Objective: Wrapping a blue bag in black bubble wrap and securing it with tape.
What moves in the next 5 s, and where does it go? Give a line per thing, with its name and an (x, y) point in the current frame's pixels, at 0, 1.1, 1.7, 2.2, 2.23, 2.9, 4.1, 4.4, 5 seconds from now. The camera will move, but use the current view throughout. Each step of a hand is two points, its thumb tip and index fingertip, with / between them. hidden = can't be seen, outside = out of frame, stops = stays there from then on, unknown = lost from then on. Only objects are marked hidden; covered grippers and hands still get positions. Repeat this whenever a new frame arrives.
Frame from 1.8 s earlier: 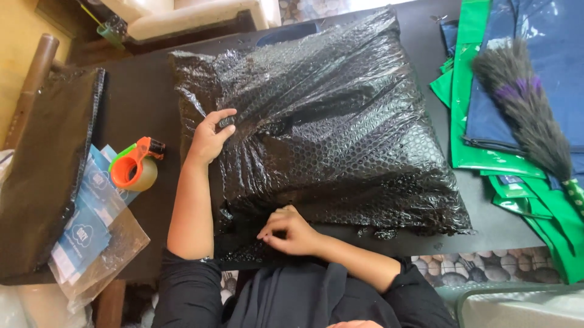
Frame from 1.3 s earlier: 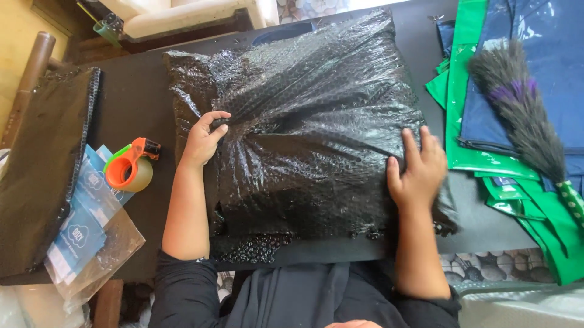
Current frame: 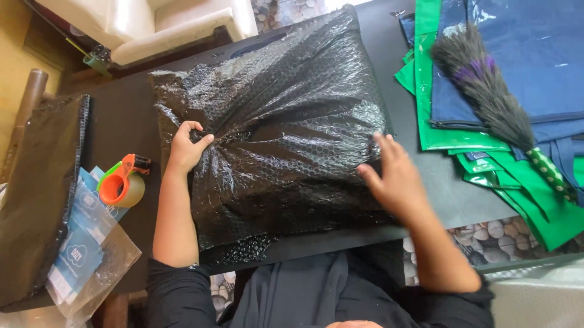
blue bag wrapped in black bubble wrap: (278, 141) (276, 135) (279, 124) (275, 128) (277, 128) (275, 131) (338, 142) (331, 147) (330, 143)
left hand: (212, 137)/(201, 129) (215, 132)/(207, 127) (205, 127)/(207, 120) (139, 129)/(129, 111) (138, 135)/(128, 117) (202, 179)/(183, 155) (261, 165)/(250, 137) (258, 170)/(259, 134) (254, 149)/(264, 141)
right hand: (358, 169)/(376, 135) (345, 16)/(343, 17) (330, 54)/(332, 21) (322, 170)/(317, 133) (322, 170)/(317, 133) (348, 147)/(333, 133) (286, 138)/(285, 118) (272, 113)/(264, 101) (240, 143)/(239, 133)

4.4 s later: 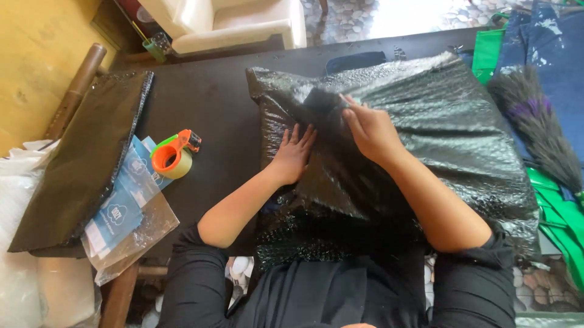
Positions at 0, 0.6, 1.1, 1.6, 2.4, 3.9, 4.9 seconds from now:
blue bag wrapped in black bubble wrap: (388, 155) (386, 151) (386, 148) (384, 151) (384, 155) (332, 95) (332, 98)
left hand: (306, 166)/(315, 133) (311, 144)/(319, 139) (277, 128)/(279, 114) (315, 158)/(311, 123) (312, 179)/(304, 134) (261, 109)/(274, 88) (192, 160)/(145, 155)
right hand: (346, 112)/(338, 100) (304, 135)/(302, 127) (301, 147)/(298, 137) (297, 163)/(298, 138) (323, 254)/(317, 234) (306, 167)/(311, 145) (460, 195)/(451, 213)

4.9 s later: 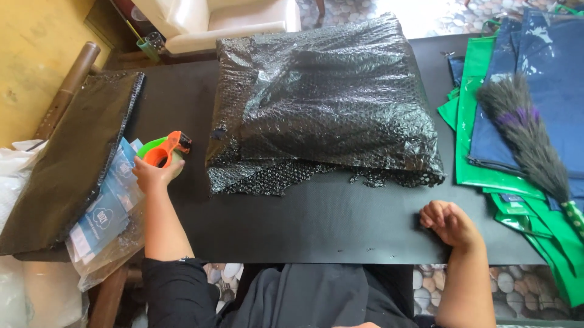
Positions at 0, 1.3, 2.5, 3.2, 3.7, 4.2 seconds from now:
orange and green tape dispenser: (162, 153) (358, 186) (354, 194) (357, 192) (359, 193) (361, 196)
left hand: (184, 164)/(135, 158) (353, 221)/(348, 163) (349, 227)/(346, 173) (354, 220)/(347, 184) (359, 225)/(351, 207) (356, 224)/(348, 210)
right hand: (451, 203)/(442, 221) (361, 192)/(367, 170) (373, 183)/(383, 176) (378, 182)/(385, 186) (385, 181)/(390, 188) (388, 193)/(401, 200)

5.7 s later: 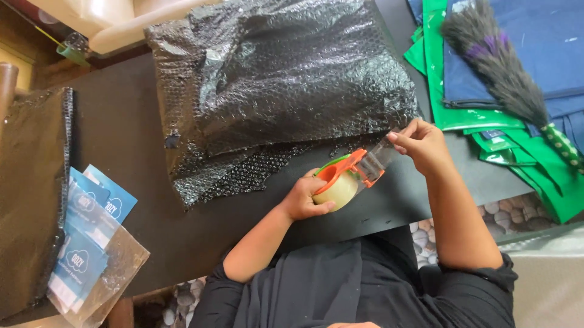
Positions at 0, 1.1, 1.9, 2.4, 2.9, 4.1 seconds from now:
blue bag wrapped in black bubble wrap: (278, 82) (278, 82) (278, 82) (278, 82) (278, 82) (328, 130)
orange and green tape dispenser: (342, 180) (345, 180) (350, 189) (246, 190) (122, 219) (117, 226)
strip of clear tape: (383, 151) (446, 183) (507, 183) (462, 162) (436, 120) (488, 49)
left hand: (334, 206)/(325, 199) (333, 203)/(321, 200) (334, 205)/(332, 194) (256, 215)/(239, 216) (150, 218)/(140, 230) (222, 217)/(213, 182)
right hand: (389, 136)/(404, 140) (457, 175)/(474, 172) (507, 195)/(519, 181) (465, 179)/(475, 168) (440, 133)/(448, 120) (436, 131)/(503, 55)

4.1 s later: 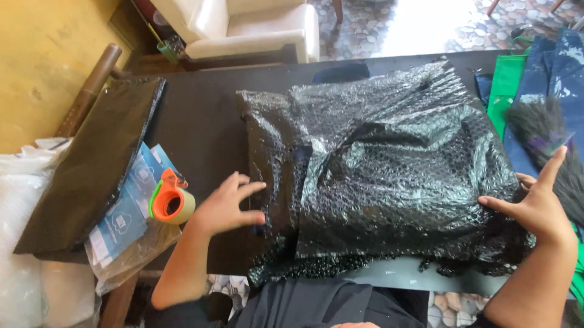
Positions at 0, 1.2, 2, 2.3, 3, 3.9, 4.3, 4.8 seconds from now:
strip of clear tape: (553, 141) (300, 78) (287, 109) (285, 107) (277, 138) (280, 148) (284, 149) (275, 134)
left hand: (265, 219)/(264, 186) (298, 185)/(304, 156) (284, 158)/(284, 134) (293, 180)/(292, 157) (290, 187)/(290, 168) stops
right hand: (483, 202)/(568, 150) (295, 139)/(302, 88) (292, 162)/(288, 118) (294, 163)/(286, 117) (291, 144)/(280, 122) (287, 147)/(270, 110) (285, 147)/(278, 108) (281, 141)/(274, 117)

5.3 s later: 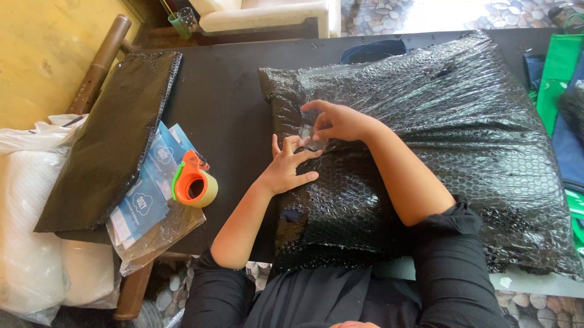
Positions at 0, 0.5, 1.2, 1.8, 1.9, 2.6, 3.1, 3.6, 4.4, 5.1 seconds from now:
blue bag wrapped in black bubble wrap: (415, 155) (415, 156) (417, 154) (413, 152) (413, 152) (415, 155) (421, 164) (431, 175) (384, 100) (402, 108)
strip of clear tape: (308, 130) (306, 137) (307, 141) (304, 137) (305, 138) (310, 146) (307, 114) (305, 79) stops
left hand: (318, 177)/(319, 156) (318, 178)/(317, 158) (319, 177)/(316, 159) (319, 178)/(316, 159) (318, 177)/(316, 159) (320, 177)/(317, 161) (319, 177)/(315, 151) (331, 241)/(327, 189) (293, 153)/(316, 137) (313, 201)/(311, 171)
right hand: (315, 140)/(304, 110) (314, 147)/(297, 116) (314, 149)/(297, 116) (314, 146)/(301, 110) (313, 147)/(301, 115) (320, 150)/(312, 140) (307, 196)/(319, 142) (436, 219)/(433, 203) (403, 185)/(407, 151) (515, 263)/(456, 220)

